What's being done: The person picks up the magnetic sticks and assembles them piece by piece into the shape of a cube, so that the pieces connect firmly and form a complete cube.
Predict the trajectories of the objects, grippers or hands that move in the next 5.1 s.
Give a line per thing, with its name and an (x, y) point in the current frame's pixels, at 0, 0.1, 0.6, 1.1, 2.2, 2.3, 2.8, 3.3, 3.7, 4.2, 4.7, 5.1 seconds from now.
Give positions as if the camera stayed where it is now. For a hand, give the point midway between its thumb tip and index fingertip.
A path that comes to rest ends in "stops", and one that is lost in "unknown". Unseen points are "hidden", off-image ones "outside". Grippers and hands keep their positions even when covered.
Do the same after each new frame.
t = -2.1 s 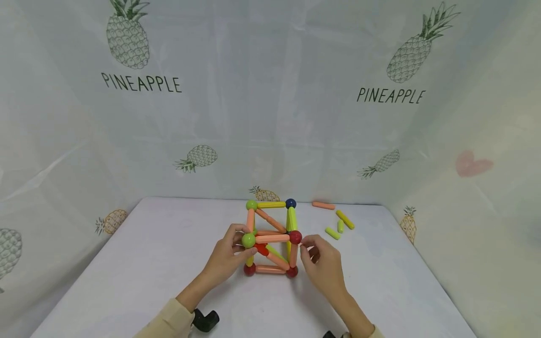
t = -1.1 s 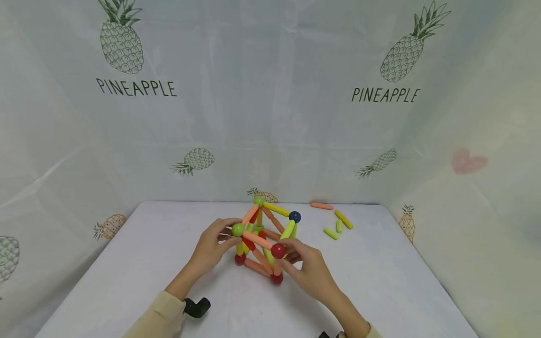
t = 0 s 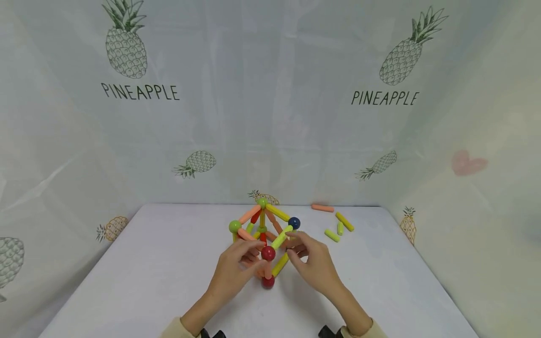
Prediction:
short light green magnetic stick: (331, 236) (331, 236) (331, 236) (331, 236) (331, 236) (330, 235) (331, 237) (319, 251) (288, 264) (268, 260) (260, 256) (261, 255)
left hand: (267, 258) (268, 259) (269, 258) (257, 253) (249, 249) stops
right hand: (287, 246) (295, 237) (296, 229) (299, 238) (337, 236) (338, 236) (336, 241) (322, 257) (290, 270) (270, 267) (263, 262) (262, 260)

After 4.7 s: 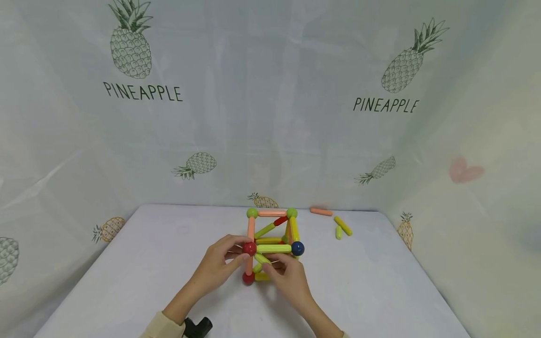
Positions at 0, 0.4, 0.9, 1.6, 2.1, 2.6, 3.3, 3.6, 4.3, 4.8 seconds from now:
long yellow magnetic stick: (342, 225) (342, 225) (342, 225) (342, 225) (342, 225) (341, 224) (343, 225) (342, 223) (323, 258) (296, 276)
right hand: (263, 265) (262, 263) (265, 265) (321, 258) (356, 231) (351, 230) (352, 233) (352, 230) (329, 266) (299, 286)

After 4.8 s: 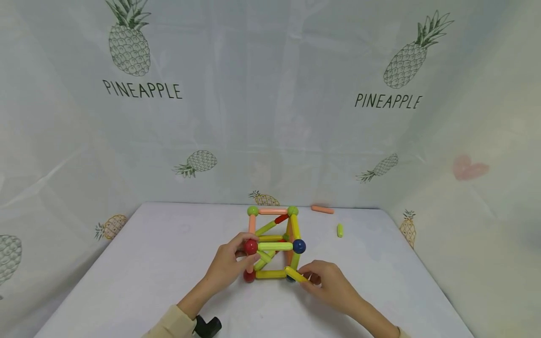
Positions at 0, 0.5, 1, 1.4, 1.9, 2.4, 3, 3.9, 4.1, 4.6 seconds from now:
long yellow magnetic stick: (297, 275) (285, 271) (283, 270) (282, 268) (282, 263) (280, 261) stops
right hand: (300, 284) (289, 281) (286, 278) (285, 277) (286, 272) (285, 269) (283, 266) (282, 265) (282, 267) (301, 269)

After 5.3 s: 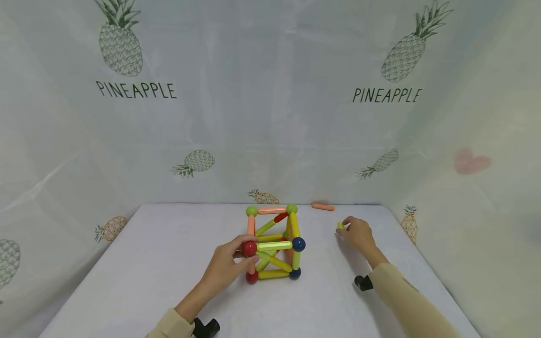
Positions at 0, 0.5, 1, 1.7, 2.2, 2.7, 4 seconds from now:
magnetic stick-and-ball cube frame: (273, 244) (274, 247) (275, 248) (275, 248) (275, 250) (275, 251) (270, 256)
short light green magnetic stick: (341, 226) (339, 227) (332, 214) (289, 210) (268, 217) (261, 220) (256, 234)
left hand: (259, 253) (262, 259) (250, 249) (246, 213) (250, 216) (250, 218) (241, 235)
right hand: (345, 230) (348, 231) (338, 216) (293, 214) (272, 222) (266, 224) (326, 210)

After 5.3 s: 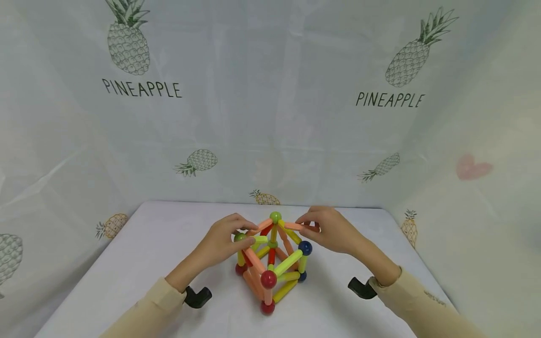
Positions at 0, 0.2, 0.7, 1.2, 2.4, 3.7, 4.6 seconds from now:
long salmon-orange magnetic stick: (295, 226) (291, 233) (283, 239) (280, 240) (280, 242) stops
left hand: (257, 239) (260, 241) (261, 244) (261, 244) (258, 244) (244, 241) (244, 233)
right hand: (300, 234) (292, 240) (284, 244) (282, 246) (287, 250) (301, 250) (298, 257)

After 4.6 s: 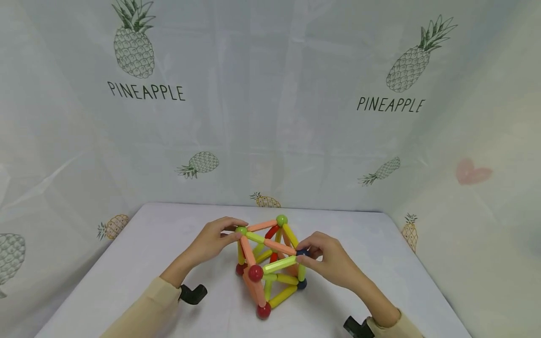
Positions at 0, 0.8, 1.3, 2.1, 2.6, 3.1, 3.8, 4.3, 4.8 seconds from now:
magnetic stick-and-ball cube frame: (271, 262) (271, 264) (272, 266) (279, 269) (282, 271) (280, 262) (288, 257) stops
long yellow magnetic stick: (287, 280) (287, 281) (288, 280) (298, 282) hidden hidden hidden hidden hidden
short light green magnetic stick: (255, 238) (255, 241) (256, 242) (262, 249) (265, 253) (268, 252) (277, 250) stops
long salmon-orange magnetic stick: (280, 247) (281, 249) (283, 248) (291, 251) (294, 253) (292, 241) (294, 234) stops
left hand: (245, 235) (241, 242) (246, 259) (250, 278) (255, 286) (262, 290) (269, 272) (276, 263) (271, 265)
right hand: (299, 260) (304, 259) (306, 257) (318, 265) (288, 320) (301, 309) (311, 295) (296, 288) (298, 287)

